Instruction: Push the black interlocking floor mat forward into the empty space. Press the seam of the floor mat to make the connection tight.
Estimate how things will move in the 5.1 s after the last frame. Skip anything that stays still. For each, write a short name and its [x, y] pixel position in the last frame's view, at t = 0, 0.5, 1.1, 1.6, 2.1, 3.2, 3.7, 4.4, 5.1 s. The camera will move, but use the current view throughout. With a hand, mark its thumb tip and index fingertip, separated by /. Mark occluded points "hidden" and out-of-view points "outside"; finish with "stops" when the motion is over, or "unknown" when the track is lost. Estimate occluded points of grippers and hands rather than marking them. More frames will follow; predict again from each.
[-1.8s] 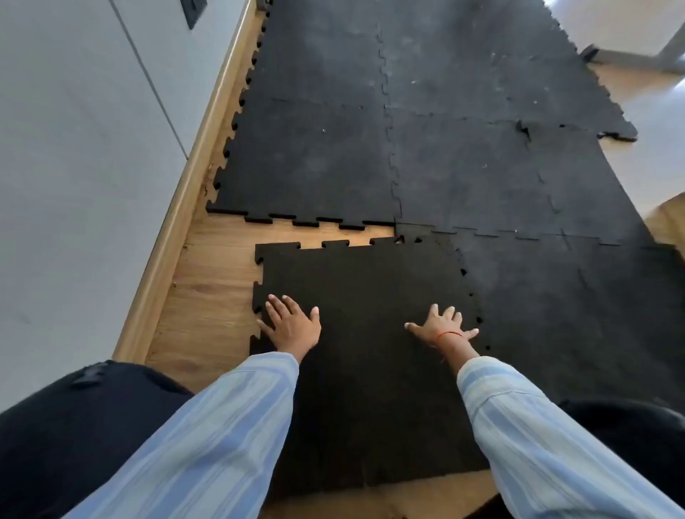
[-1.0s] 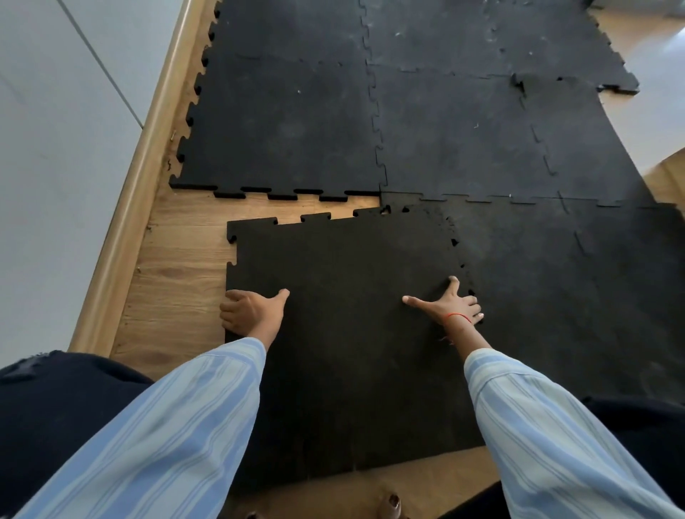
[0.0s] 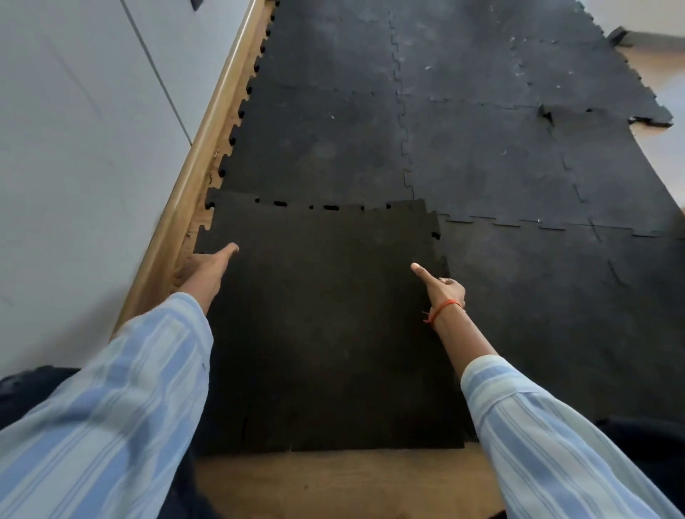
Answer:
black interlocking floor mat: [324, 312] [301, 300] [294, 305] [307, 305] [309, 292] [301, 275] stops
left hand: [241, 247]/[200, 260] [277, 291]/[233, 257] [275, 305]/[241, 287] [276, 295]/[242, 281] [265, 242]/[243, 189] [273, 234]/[250, 197] [296, 233]/[289, 204] [299, 235]/[295, 201] [322, 228]/[326, 204]
right hand: [412, 259]/[430, 278] [365, 286]/[394, 292] [367, 315]/[393, 312] [333, 313]/[365, 267] [351, 257]/[398, 217] [296, 257]/[311, 212] [301, 257]/[332, 208] [303, 259]/[331, 207] [320, 255]/[342, 201]

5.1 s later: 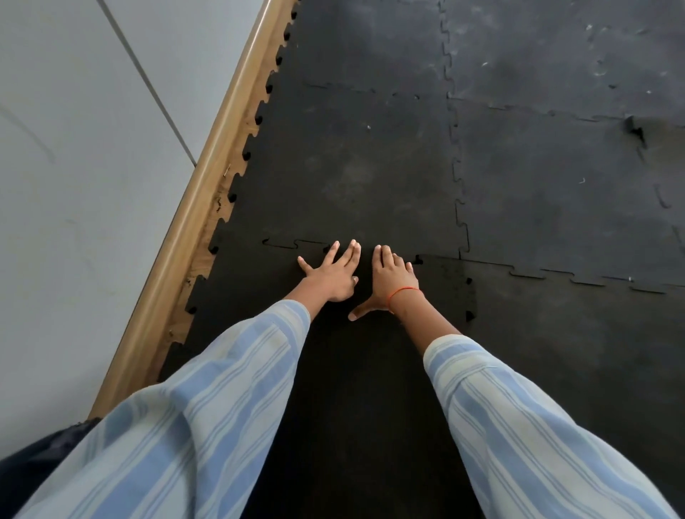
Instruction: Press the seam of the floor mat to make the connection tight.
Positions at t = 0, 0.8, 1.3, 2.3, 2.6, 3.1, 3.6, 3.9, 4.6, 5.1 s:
left hand: [353, 279]/[358, 246] [355, 289]/[364, 259] [354, 289]/[365, 257] [416, 280]/[420, 253] [422, 278]/[428, 253] [424, 274]/[433, 251] [426, 301]/[435, 276] [428, 301]/[436, 276] [449, 301]/[451, 272] [452, 328]/[449, 287]
right hand: [351, 317]/[380, 244] [351, 317]/[389, 261] [351, 316]/[386, 250] [401, 304]/[445, 252] [405, 304]/[442, 259] [403, 304]/[458, 264] [421, 315]/[468, 286] [453, 304]/[467, 282] [469, 305]/[480, 305] [457, 304]/[468, 303]

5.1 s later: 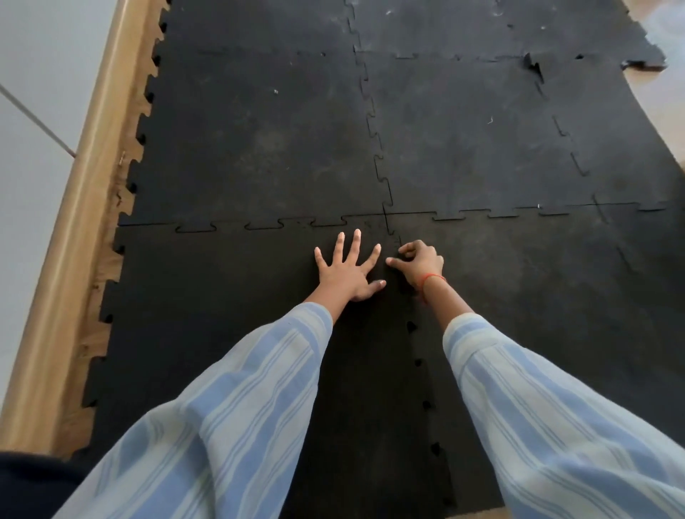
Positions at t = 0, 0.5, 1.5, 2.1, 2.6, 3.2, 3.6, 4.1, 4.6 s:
left hand: [383, 280]/[376, 242] [390, 312]/[377, 270] [411, 362]/[379, 293] [409, 365]/[379, 295] [409, 360]/[385, 299] [385, 309]/[393, 279] [369, 276]/[375, 248] [337, 260]/[320, 225] [258, 276]/[211, 228]
right hand: [386, 257]/[397, 255] [403, 306]/[418, 293] [417, 382]/[436, 379] [441, 476]/[451, 462] [452, 429]/[465, 426] [390, 365]/[408, 333] [382, 295]/[394, 267] [350, 263]/[366, 228] [282, 280]/[296, 231]

